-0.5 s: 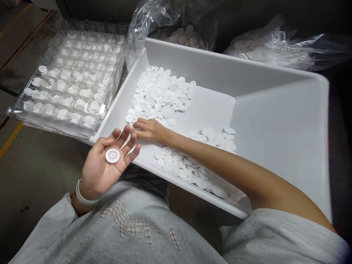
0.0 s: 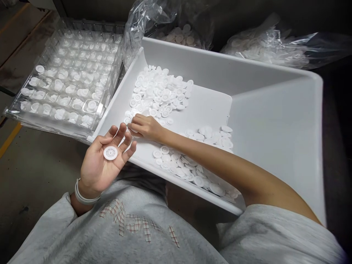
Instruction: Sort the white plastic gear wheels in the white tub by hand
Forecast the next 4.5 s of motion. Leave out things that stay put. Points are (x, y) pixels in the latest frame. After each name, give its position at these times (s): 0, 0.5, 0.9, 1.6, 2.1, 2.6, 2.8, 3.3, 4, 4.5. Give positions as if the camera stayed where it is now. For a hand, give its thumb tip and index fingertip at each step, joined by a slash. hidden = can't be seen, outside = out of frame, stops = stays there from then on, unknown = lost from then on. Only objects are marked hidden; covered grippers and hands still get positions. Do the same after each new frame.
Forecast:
white plastic gear wheel: (111, 153) (119, 152) (140, 150) (137, 153) (139, 155) stops
white plastic gear wheel: hidden hidden hidden (139, 132) (148, 132) (146, 138) stops
white plastic gear wheel: hidden hidden hidden hidden (157, 136) (159, 142) (160, 143) (160, 145) stops
white plastic gear wheel: hidden (152, 109) (146, 99) (156, 105) (193, 105) (187, 127) (183, 126) (173, 121) (166, 123) (165, 123)
left hand: (113, 137)/(113, 129) (120, 133)/(125, 120) (134, 128)/(142, 119) (150, 136)/(153, 114) (150, 131)/(154, 112) (152, 131)/(156, 115) (152, 131)/(156, 115) (153, 134)/(163, 115) (155, 135)/(167, 111) (154, 136)/(168, 116)
right hand: (127, 133)/(127, 127) (142, 109)/(140, 109) (132, 90)/(131, 107) (141, 97)/(142, 109) (174, 94)/(172, 106) (175, 116)/(173, 128) (174, 127)/(162, 126) (165, 123)/(174, 123) (165, 118)/(156, 121) (169, 120)/(172, 120)

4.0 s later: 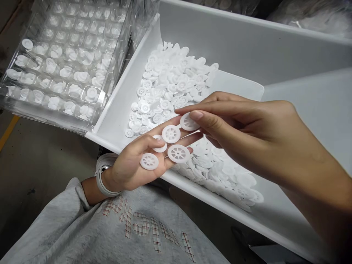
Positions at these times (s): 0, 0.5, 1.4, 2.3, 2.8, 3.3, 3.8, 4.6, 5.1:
white plastic gear wheel: (149, 161) (149, 160) (148, 160) (147, 159) (147, 159) (149, 159) (167, 146) (166, 142) (167, 143)
white plastic gear wheel: (159, 144) (158, 142) (156, 141) (155, 140) (154, 139) (158, 140) (152, 136) stops
white plastic gear wheel: (171, 133) (169, 132) (167, 130) (164, 128) (163, 127) (164, 126) (156, 122) stops
white plastic gear wheel: (179, 153) (176, 151) (175, 149) (189, 135) (185, 130) (184, 130) (174, 125) stops
white plastic gear wheel: (190, 121) (187, 121) (182, 119) (177, 117) (176, 116) (177, 115) (165, 112) stops
left hand: (172, 137)/(189, 104) (171, 138)/(190, 110) (168, 139)/(185, 112) (165, 137)/(180, 108) (164, 135)/(175, 107) (168, 140)/(171, 107) (158, 131)/(164, 104) (151, 127)/(160, 105) (143, 121)/(164, 104)
right hand: (189, 114)/(175, 117) (194, 116)/(198, 117) (197, 136)/(198, 128) (186, 143)/(191, 132) (186, 160)/(186, 142) (166, 174)/(153, 170) (183, 157)/(172, 164) (186, 156)/(169, 156) (168, 173)/(185, 178)

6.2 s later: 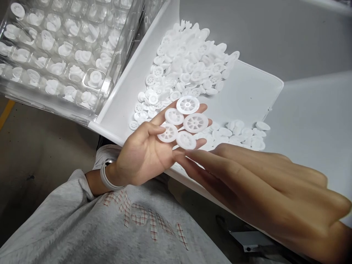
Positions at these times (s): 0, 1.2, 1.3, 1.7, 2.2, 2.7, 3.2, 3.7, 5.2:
white plastic gear wheel: (186, 140) (179, 134) (175, 136) (171, 135) (179, 140) (179, 142) (182, 149) (184, 150) (179, 138)
white plastic gear wheel: (174, 117) (166, 112) (164, 115) (166, 114) (172, 118) (175, 120) (182, 123) (181, 122) (171, 115)
white plastic gear wheel: (196, 122) (188, 117) (186, 119) (187, 118) (195, 123) (198, 127) (203, 132) (202, 131) (193, 121)
white plastic gear wheel: (188, 105) (181, 97) (178, 101) (179, 100) (188, 104) (194, 107) (203, 108) (199, 108) (185, 101)
left hand: (170, 124)/(191, 95) (159, 109)/(182, 92) (156, 109)/(180, 92) (157, 110)/(185, 88) (164, 111)/(194, 96) (167, 115)/(197, 97) (172, 119)/(212, 98) (174, 116)/(206, 99) (156, 108)/(187, 93)

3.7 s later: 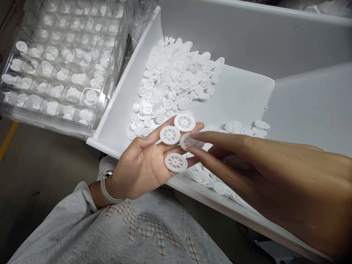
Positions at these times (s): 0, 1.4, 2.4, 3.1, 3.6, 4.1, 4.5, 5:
white plastic gear wheel: (175, 162) (172, 149) (160, 146) (159, 145) (156, 145) (158, 138) (158, 139) (159, 142)
white plastic gear wheel: (170, 135) (161, 128) (168, 132) (166, 132) (162, 132) (164, 127) stops
white plastic gear wheel: (190, 142) (182, 132) (189, 140) (188, 139) (183, 140) (184, 135) stops
white plastic gear wheel: (184, 122) (172, 114) (179, 119) (179, 119) (173, 121) (173, 116) stops
white plastic gear wheel: hidden hidden hidden hidden (148, 177) (150, 165) (159, 163) (154, 165)
left hand: (162, 130)/(190, 112) (146, 122)/(174, 107) (156, 132)/(181, 114) (162, 136)/(182, 112) (158, 134)/(184, 120) (156, 133)/(173, 109) (157, 133)/(170, 109) (161, 139)/(176, 112)
right hand: (196, 145)/(197, 139) (208, 167)/(195, 149) (172, 166)/(161, 157) (235, 172)/(239, 179) (159, 172)/(141, 160) (169, 177)/(153, 170) (178, 177)/(158, 176) (162, 186)/(152, 177)

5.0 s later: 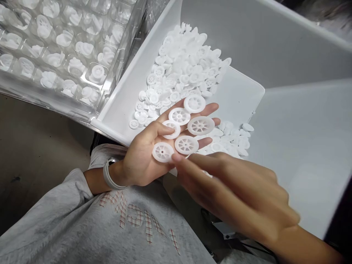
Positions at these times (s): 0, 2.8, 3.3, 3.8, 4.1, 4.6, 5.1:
white plastic gear wheel: (171, 129) (172, 132) (169, 129) (178, 135) (180, 139) (182, 143) (188, 138)
white plastic gear wheel: (179, 116) (183, 119) (179, 117) (192, 123) (197, 129) (197, 132) (204, 127)
white plastic gear wheel: (201, 125) (206, 129) (200, 124) (214, 136) (215, 142) (219, 144) (224, 137)
white plastic gear wheel: (194, 103) (200, 107) (192, 105) (211, 111) (223, 118) (229, 118) (225, 117)
white plastic gear wheel: (186, 144) (189, 149) (187, 145) (193, 153) (196, 157) (200, 159) (206, 151)
white plastic gear wheel: (163, 152) (163, 156) (162, 153) (165, 157) (167, 161) (171, 163) (178, 156)
white plastic gear wheel: hidden (192, 137) (188, 132) (197, 141) (200, 147) (203, 151) (209, 143)
left hand: (179, 124)/(192, 100) (183, 122)/(191, 101) (176, 121)/(183, 104) (189, 124)/(208, 100) (195, 125)/(209, 107) (201, 121)/(203, 118) (205, 120)/(224, 110)
right hand: (173, 172)/(166, 162) (233, 164)/(207, 153) (223, 155)/(208, 144) (229, 125)/(231, 107) (218, 123)/(224, 107) (227, 125)/(233, 106) (224, 124)/(224, 105)

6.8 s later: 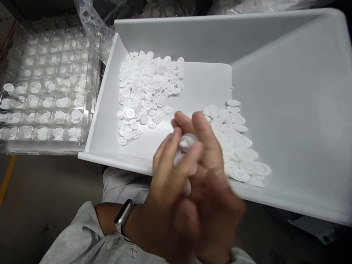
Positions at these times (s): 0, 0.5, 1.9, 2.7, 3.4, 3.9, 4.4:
right hand: (224, 159)/(208, 115) (236, 142)/(224, 131) outside/(330, 182) outside/(320, 165) unknown

